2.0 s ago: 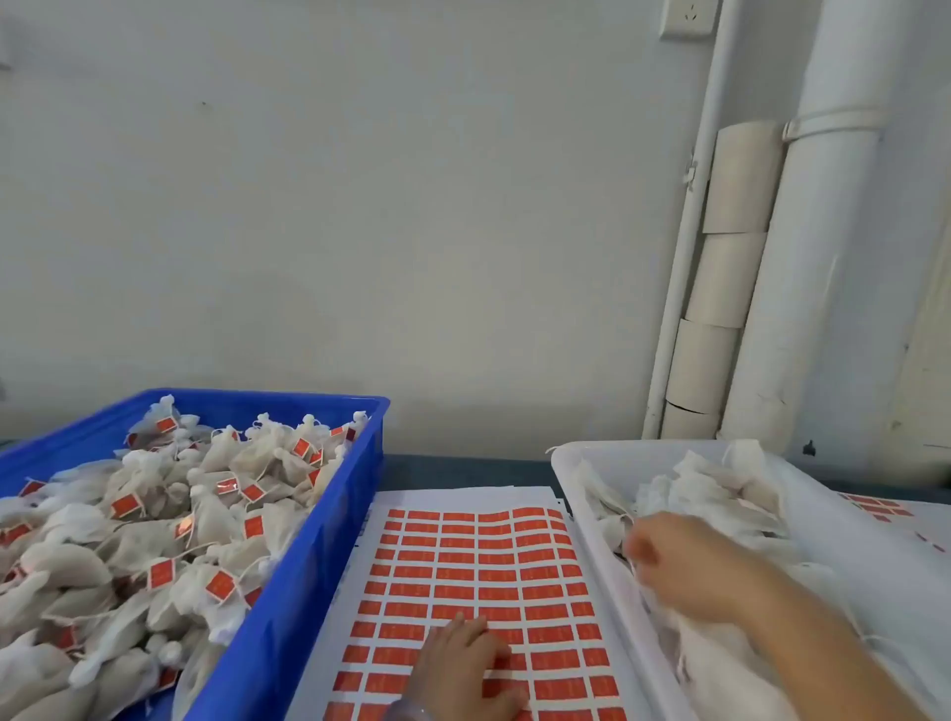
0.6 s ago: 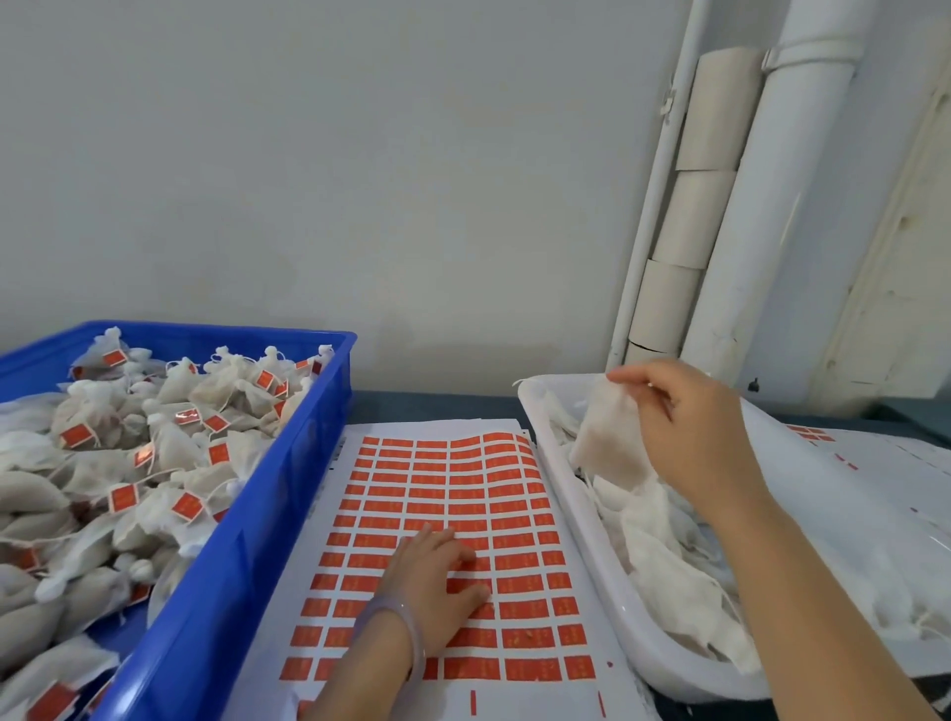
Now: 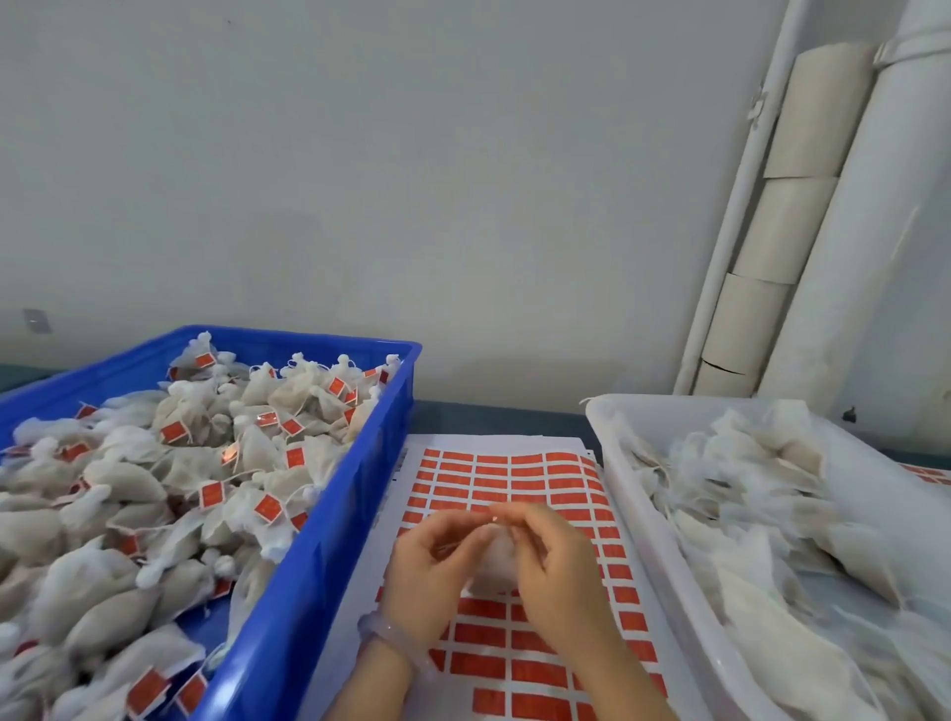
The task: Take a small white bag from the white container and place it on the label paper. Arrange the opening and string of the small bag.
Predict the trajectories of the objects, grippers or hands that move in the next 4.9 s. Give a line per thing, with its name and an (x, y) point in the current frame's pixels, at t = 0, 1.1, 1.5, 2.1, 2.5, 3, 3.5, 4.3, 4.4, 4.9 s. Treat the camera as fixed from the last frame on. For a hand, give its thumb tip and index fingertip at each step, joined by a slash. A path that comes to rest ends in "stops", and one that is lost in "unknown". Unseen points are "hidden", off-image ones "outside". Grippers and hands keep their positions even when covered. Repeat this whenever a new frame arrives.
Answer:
small white drawstring bag: (495, 562) (510, 579) (500, 579) (495, 580) (516, 590) (515, 564) (501, 605) (517, 609) (518, 614) (501, 599)
left hand: (490, 530)/(495, 519) (460, 496)/(474, 507) (446, 495)/(471, 482) (497, 535)/(498, 536) (526, 567)/(522, 555) (500, 551)/(505, 557) (503, 550)/(508, 567) (511, 561)/(526, 557) (511, 563)/(524, 560) (494, 544)/(509, 562)
right hand: (492, 522)/(479, 522) (501, 517)/(498, 544) (511, 547)/(512, 539) (552, 536)/(534, 547) (522, 546)/(510, 540) (516, 554)/(504, 557) (512, 554)/(502, 556) (515, 560)/(490, 546) (512, 553)/(497, 550) (501, 560)/(505, 567)

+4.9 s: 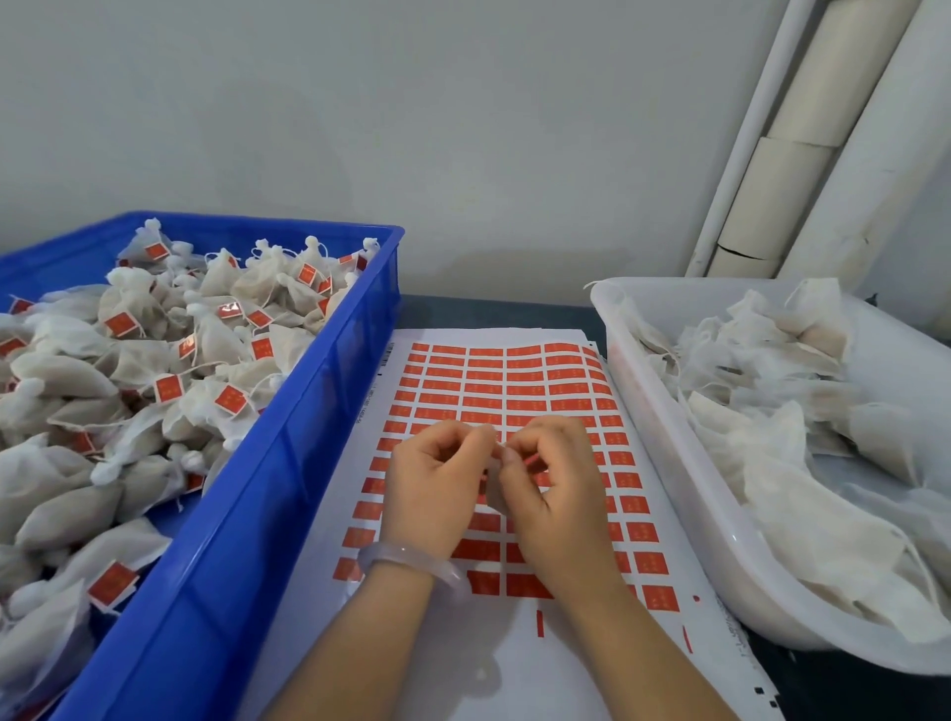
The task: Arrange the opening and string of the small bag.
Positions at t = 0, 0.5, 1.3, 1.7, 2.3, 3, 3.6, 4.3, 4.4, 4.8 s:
small white drawstring bag: (496, 485) (498, 488) (501, 500) (506, 486) (522, 531) (525, 528) (503, 512) (485, 522) (484, 520) (499, 510)
left hand: (488, 430)/(505, 448) (501, 429)/(506, 423) (493, 449)/(516, 462) (504, 447)/(523, 460) (505, 493)/(509, 462) (520, 464)/(516, 461) (506, 465)/(514, 470) (491, 458)/(497, 475) (487, 448)/(495, 467) (503, 448)/(513, 465)
right hand: (496, 445)/(500, 452) (501, 447)/(506, 451) (489, 459)/(489, 445) (505, 437)/(499, 446) (504, 451)/(509, 468) (516, 439)/(519, 456) (553, 424)/(544, 435) (535, 428)/(511, 436) (532, 426)/(514, 447) (545, 422)/(547, 448)

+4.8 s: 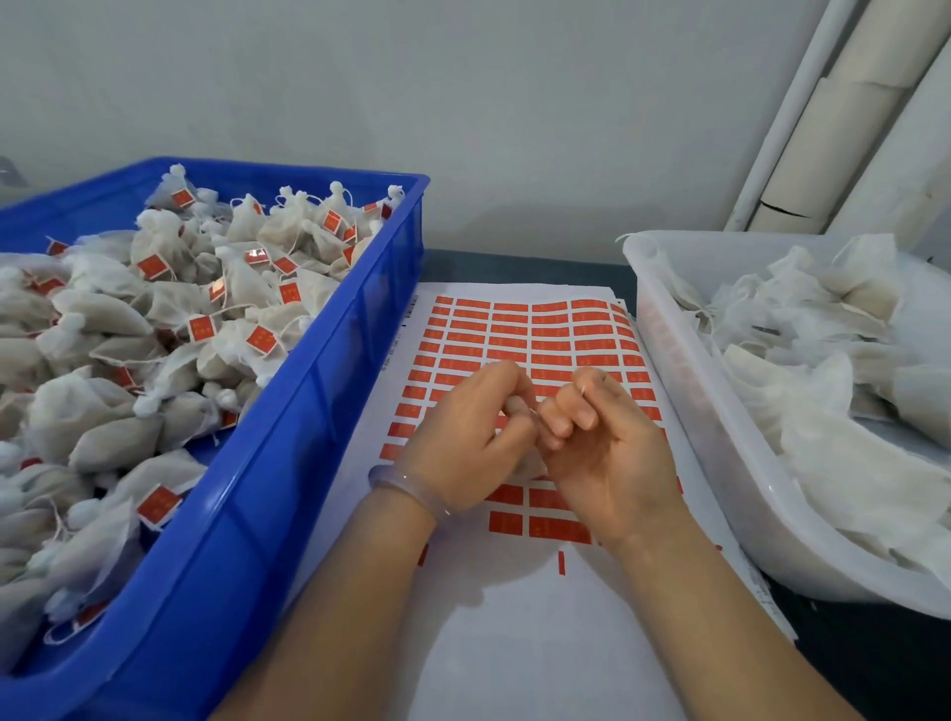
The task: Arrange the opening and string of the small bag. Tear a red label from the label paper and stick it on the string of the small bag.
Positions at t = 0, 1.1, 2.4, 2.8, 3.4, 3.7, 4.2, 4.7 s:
small white drawstring bag: (525, 453) (423, 371) (463, 405) (495, 466) (503, 478) stops
red sticker label: (422, 556) (422, 556) (519, 401) (555, 375) (539, 390) (534, 403) (529, 405) (525, 407)
left hand: (530, 394)/(541, 410) (397, 310)/(410, 313) (451, 332)/(454, 345) (519, 385)/(522, 377) (549, 406)/(554, 376) (550, 416)/(559, 371) stops
right hand: (574, 369)/(577, 392) (440, 516)/(474, 407) (524, 386)/(520, 387) (567, 372)/(560, 363) (547, 379)/(533, 382) (541, 391)/(526, 388) (539, 395)/(531, 387) (538, 403)/(531, 390)

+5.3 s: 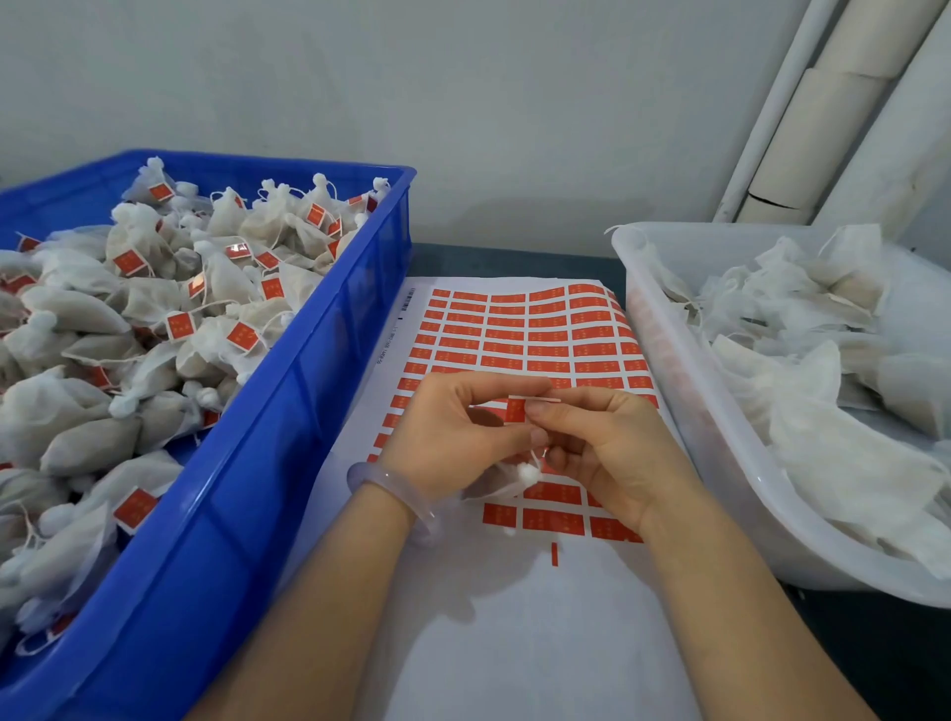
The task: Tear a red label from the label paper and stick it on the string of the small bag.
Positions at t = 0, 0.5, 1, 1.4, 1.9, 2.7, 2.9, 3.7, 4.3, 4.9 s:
small white drawstring bag: (504, 480) (504, 478) (497, 469) (495, 465) (496, 465) (507, 458) (508, 460) (503, 465) (507, 463) (511, 466)
red sticker label: (516, 409) (515, 406) (526, 380) (523, 373) (532, 374) (532, 371) (533, 371) (524, 387) (530, 391) (539, 376)
left hand: (547, 420)/(556, 371) (549, 411)/(559, 368) (520, 377)/(507, 351) (523, 370)/(518, 357) (521, 376)/(528, 361) (530, 372)/(530, 356) (530, 373)/(531, 357) (516, 389)/(523, 380) (518, 386)/(534, 369) (538, 388)/(527, 364)
right hand: (524, 403)/(519, 392) (529, 396)/(526, 383) (525, 377)/(527, 374) (525, 375)/(527, 371) (531, 373)/(540, 362) (526, 375)/(542, 369) (528, 373)/(542, 370) (523, 389)/(515, 369) (530, 390)/(529, 380) (529, 380)/(525, 374)

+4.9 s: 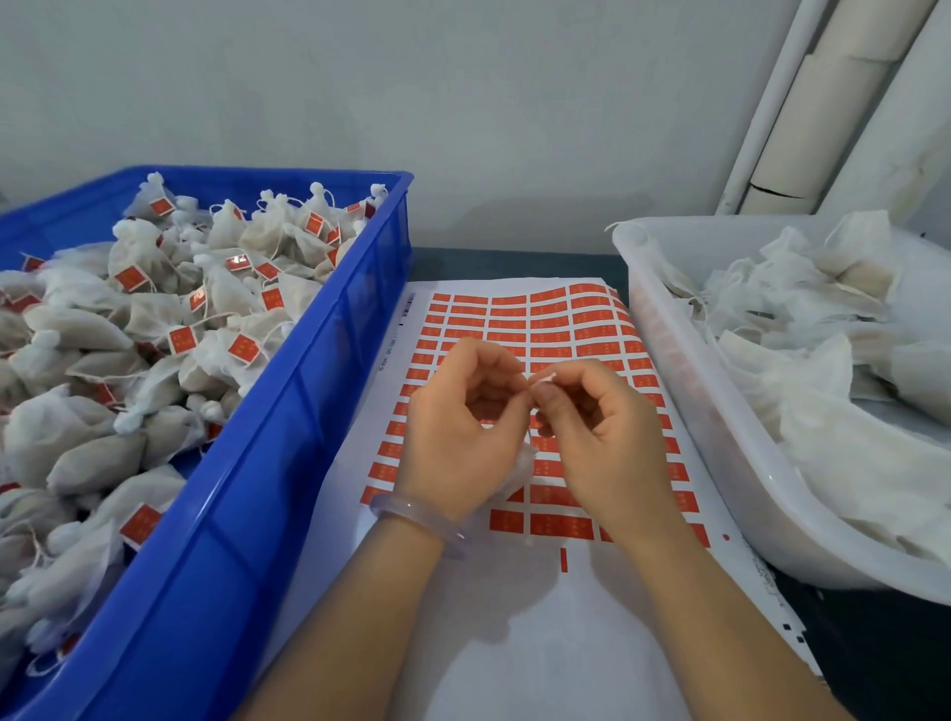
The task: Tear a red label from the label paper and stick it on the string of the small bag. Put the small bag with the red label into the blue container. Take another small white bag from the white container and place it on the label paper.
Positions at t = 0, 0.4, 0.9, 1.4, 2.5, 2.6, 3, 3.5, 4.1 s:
small white drawstring bag: (516, 471) (507, 470) (492, 474) (299, 211) (278, 279) stops
red sticker label: (541, 379) (538, 377) (526, 394) (383, 114) (301, 274) stops
small white drawstring bag: hidden hidden hidden hidden (753, 371) (755, 370) (766, 380) (757, 317) (508, 442)
left hand: (540, 391)/(529, 367) (538, 387)/(507, 361) (510, 378)/(496, 363) (417, 361)/(424, 348) (519, 385)/(527, 381) (512, 382)/(517, 379) (510, 383)/(520, 389) (511, 386)/(519, 388) (477, 337)/(501, 342)
right hand: (531, 383)/(527, 378) (531, 385)/(529, 385) (487, 417)/(498, 384) (372, 124)/(358, 100) (742, 390)/(731, 357) (749, 422)/(740, 381) (743, 351)/(750, 351) (769, 265)/(766, 279) (487, 351)/(488, 358)

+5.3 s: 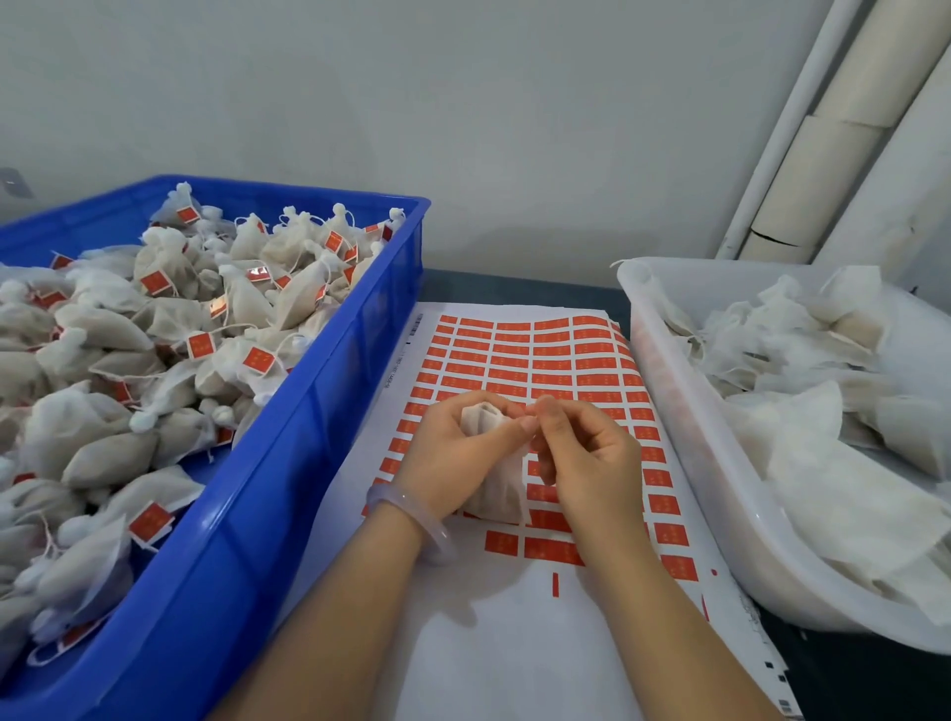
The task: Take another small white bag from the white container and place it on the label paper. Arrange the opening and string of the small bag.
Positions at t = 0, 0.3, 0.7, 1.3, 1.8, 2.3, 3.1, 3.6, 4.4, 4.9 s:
small white drawstring bag: (496, 468) (497, 477) (494, 482) (496, 488) (494, 480) (502, 452) (514, 451) (515, 431) (521, 432) (513, 465)
left hand: (537, 408)/(530, 412) (526, 405)/(534, 419) (516, 408)/(527, 423) (517, 409)/(526, 422) (508, 399)/(518, 412) (540, 420)/(550, 428) (525, 391)/(518, 411) (534, 435)/(535, 414) (518, 427)/(525, 415) (514, 422)/(534, 424)
right hand: (549, 400)/(527, 408) (540, 403)/(524, 411) (558, 396)/(543, 404) (594, 382)/(579, 390) (589, 374)/(617, 355) (531, 399)/(516, 426) (561, 383)/(545, 387) (522, 412)/(516, 428) (516, 412)/(519, 423) (508, 420)/(506, 421)

